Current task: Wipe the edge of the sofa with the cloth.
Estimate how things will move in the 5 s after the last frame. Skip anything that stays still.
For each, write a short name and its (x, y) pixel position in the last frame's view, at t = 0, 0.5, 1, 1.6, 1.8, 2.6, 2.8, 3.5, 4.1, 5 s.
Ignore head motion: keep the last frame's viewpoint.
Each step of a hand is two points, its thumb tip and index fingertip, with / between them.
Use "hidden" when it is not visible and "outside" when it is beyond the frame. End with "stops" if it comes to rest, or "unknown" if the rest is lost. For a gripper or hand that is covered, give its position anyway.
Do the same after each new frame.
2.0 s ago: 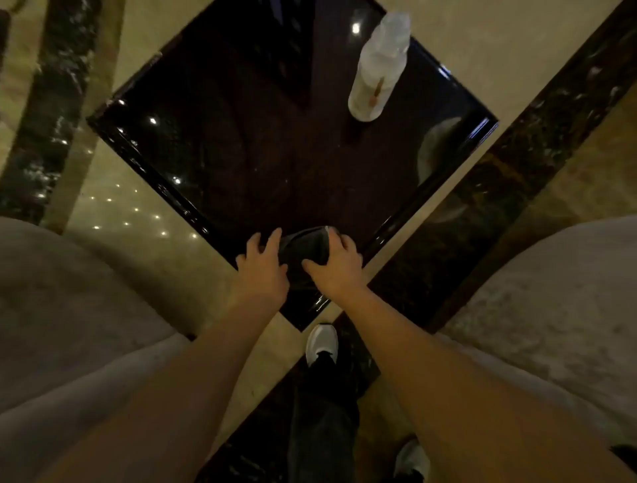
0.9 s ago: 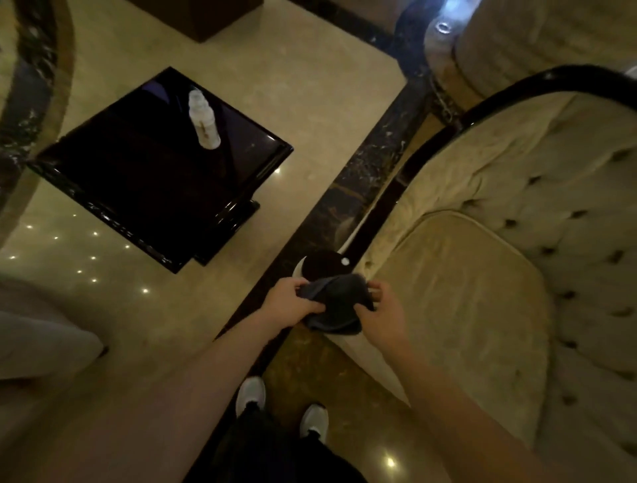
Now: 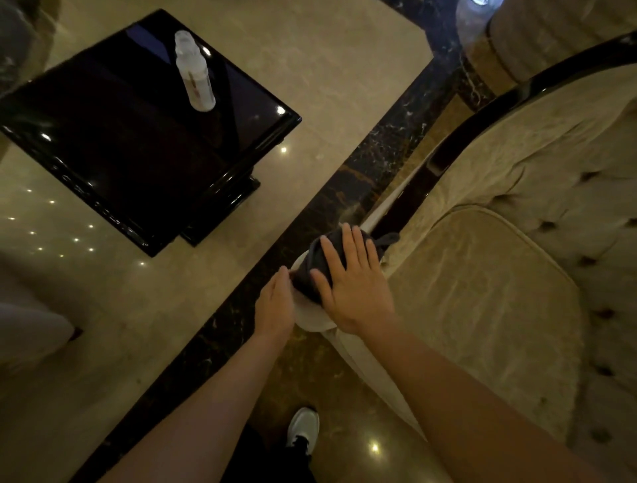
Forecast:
dark gray cloth: (336, 261) (330, 266) (323, 278) (334, 285) (351, 272) (437, 158) (458, 130) outside outside outside
left hand: (286, 268)/(302, 270) (274, 281)/(298, 275) (287, 290)/(307, 278) (286, 275)/(305, 268) (313, 272)/(300, 256) (403, 233)/(375, 196) (439, 186)/(402, 163) (593, 71)/(587, 33) outside outside
right hand: (317, 269)/(327, 237) (316, 273)/(330, 242) (310, 291)/(322, 258) (322, 310)/(337, 275) (336, 286)/(349, 252) (430, 156)/(444, 131) (454, 129)/(462, 107) outside outside outside

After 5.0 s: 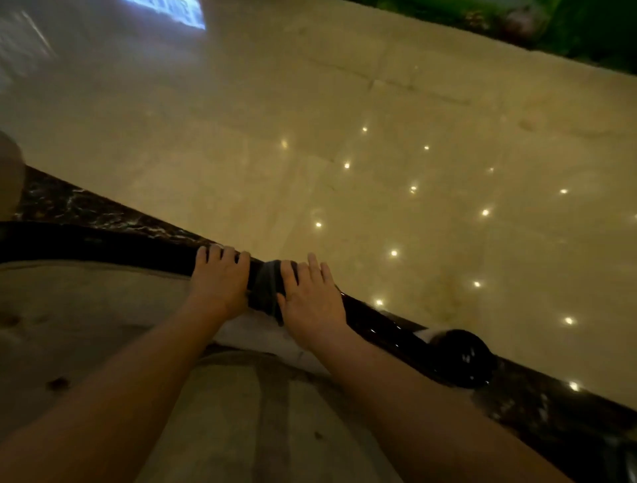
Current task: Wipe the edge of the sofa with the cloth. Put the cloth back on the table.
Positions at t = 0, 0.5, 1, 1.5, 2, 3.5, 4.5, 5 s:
dark gray cloth: (279, 290) (414, 362) (473, 393) (506, 390) (513, 389) outside hidden hidden
left hand: (251, 293)/(244, 250) (367, 360)/(384, 311) (439, 393)/(440, 341) (463, 356)/(430, 364) (466, 346)/(439, 356) outside outside unknown
right hand: (276, 289)/(285, 255) (409, 367)/(422, 329) (471, 419)/(478, 368) (457, 375)/(470, 345) (487, 356)/(485, 346) outside unknown

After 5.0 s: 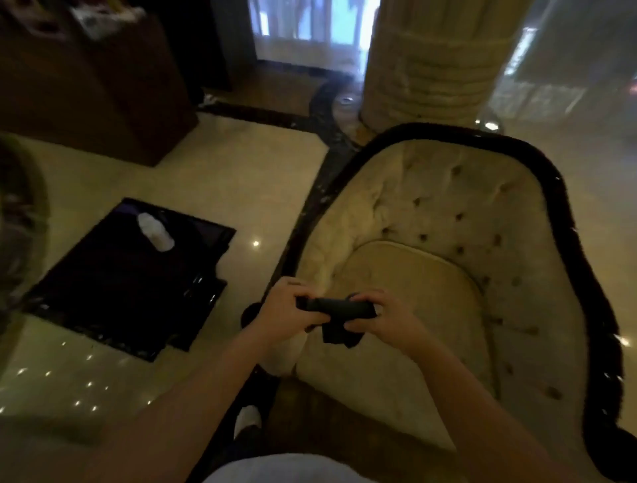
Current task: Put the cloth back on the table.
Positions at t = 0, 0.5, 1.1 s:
dark gray cloth: (338, 317) (136, 337) (90, 344)
left hand: (328, 318)/(320, 308) (124, 334)/(124, 333) (81, 345)/(75, 346)
right hand: (345, 325)/(347, 307) (145, 325)/(147, 320) (93, 334)/(99, 325)

